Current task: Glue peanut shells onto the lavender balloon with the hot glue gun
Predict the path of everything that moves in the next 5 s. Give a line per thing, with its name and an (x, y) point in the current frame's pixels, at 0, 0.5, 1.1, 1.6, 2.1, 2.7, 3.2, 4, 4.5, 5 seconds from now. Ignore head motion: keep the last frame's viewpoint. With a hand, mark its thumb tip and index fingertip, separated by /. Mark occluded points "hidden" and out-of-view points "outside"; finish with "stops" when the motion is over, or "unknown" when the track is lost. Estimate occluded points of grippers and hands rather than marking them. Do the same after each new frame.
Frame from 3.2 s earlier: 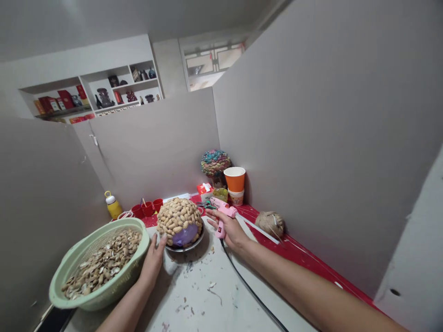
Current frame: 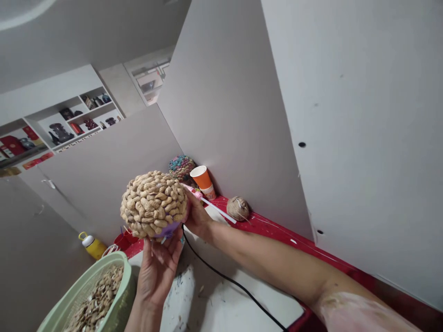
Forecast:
lavender balloon covered in peanut shells: (155, 206) (152, 207) (152, 209) (150, 214) (154, 207) (162, 211) (163, 215) (138, 206) (135, 199) (145, 186)
pink hot glue gun: (195, 194) (191, 192) (190, 190) (188, 190) (190, 188) (192, 200) (194, 201) (170, 179) (173, 175) (186, 162)
left hand: (150, 234)/(161, 217) (146, 237)/(156, 218) (144, 236)/(144, 219) (140, 245)/(141, 225) (143, 233)/(143, 218) (149, 239)/(149, 229) (148, 244)/(150, 233) (129, 236)/(130, 224) (129, 226)/(140, 215) (145, 213)/(152, 202)
right hand: (183, 189)/(170, 187) (181, 190)/(171, 190) (181, 189)/(173, 188) (179, 190)/(173, 188) (179, 187)/(174, 184) (181, 191)/(171, 192) (181, 194)/(171, 194) (155, 182)/(155, 179) (157, 173)/(159, 177) (172, 159)/(170, 166)

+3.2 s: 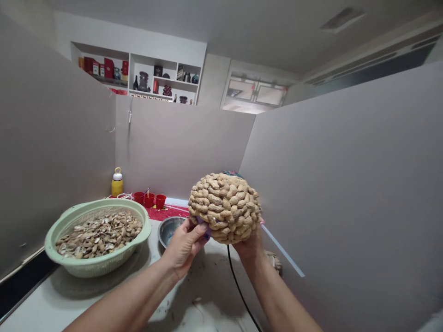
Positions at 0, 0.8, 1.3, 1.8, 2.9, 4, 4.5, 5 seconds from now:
lavender balloon covered in peanut shells: (224, 208) (209, 184) (214, 177) (238, 174) (192, 159) (206, 182) (205, 190) (192, 210)
pink hot glue gun: (262, 221) (259, 186) (265, 185) (288, 183) (293, 188) (295, 185) (255, 186) hidden
left hand: (208, 223)/(205, 214) (189, 201)/(189, 191) (195, 194)/(202, 191) (225, 196)/(217, 189) (186, 189)/(189, 177) (193, 201)/(193, 190) (197, 207)/(189, 201) (190, 221)/(180, 220)
right hand: (253, 206)/(234, 196) (244, 177)/(238, 173) (256, 171)/(246, 175) (285, 171)/(266, 174) (290, 172)/(280, 180) (279, 181)/(264, 173) (235, 186)/(235, 178) unknown

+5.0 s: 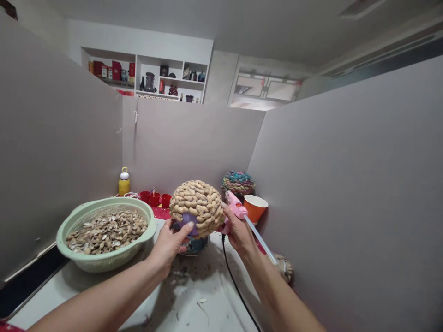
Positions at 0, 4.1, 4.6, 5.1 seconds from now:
lavender balloon covered in peanut shells: (197, 209) (193, 220) stops
peanut shell: hidden (120, 205) (192, 231) (200, 229)
left hand: (194, 221)/(185, 219) (125, 205)/(120, 207) (197, 228)/(189, 232) (201, 223)/(197, 229)

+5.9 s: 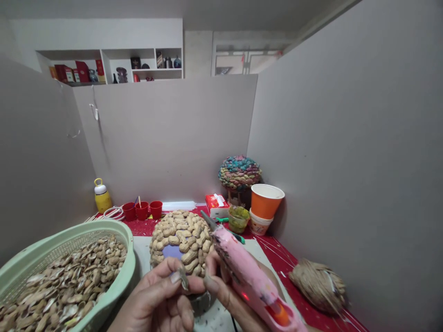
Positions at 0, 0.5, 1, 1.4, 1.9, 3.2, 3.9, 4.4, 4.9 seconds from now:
pink hot glue gun: (248, 275) (238, 274) (229, 274) (223, 274) (221, 262) (230, 251) (232, 259) (233, 265) (235, 265)
peanut shell: (183, 279) (130, 237) (173, 270) (188, 294) (191, 288) (168, 248) (169, 248) (169, 249) (181, 272)
left hand: (185, 279)/(181, 275) (132, 242)/(132, 231) (176, 261)/(174, 257) (189, 286)/(192, 283) (192, 286)/(187, 275) (169, 257)/(173, 253) (166, 256)/(170, 251) (164, 257)/(169, 249) (181, 274)/(173, 267)

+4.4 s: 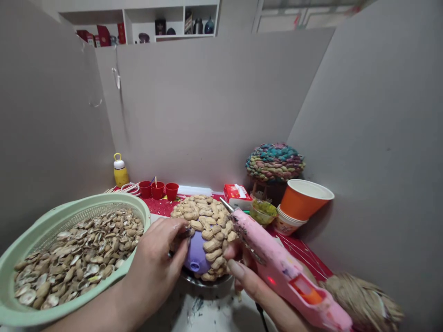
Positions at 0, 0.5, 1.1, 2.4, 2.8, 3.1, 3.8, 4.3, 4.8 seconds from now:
pink hot glue gun: (280, 267) (283, 268) (273, 274) (286, 293) (266, 286) (254, 286) (251, 284) (251, 283) (247, 282)
peanut shell: (190, 231) (207, 260) (227, 301) (193, 245) (185, 234) (189, 242) stops
left hand: (184, 238)/(190, 231) (207, 263)/(197, 252) (229, 304)/(214, 283) (191, 241)/(183, 235) (184, 232)/(176, 226) (187, 241)/(181, 234) (187, 244)/(180, 234) (188, 247)/(180, 236) (187, 243)/(180, 234)
right hand: (229, 256)/(228, 255) (233, 265)/(230, 256) (234, 286)/(236, 286) (260, 317)/(256, 323) (245, 308)/(238, 300) (232, 303)/(246, 300) (233, 303)/(238, 295) (233, 298)/(234, 290) (227, 292)/(238, 292)

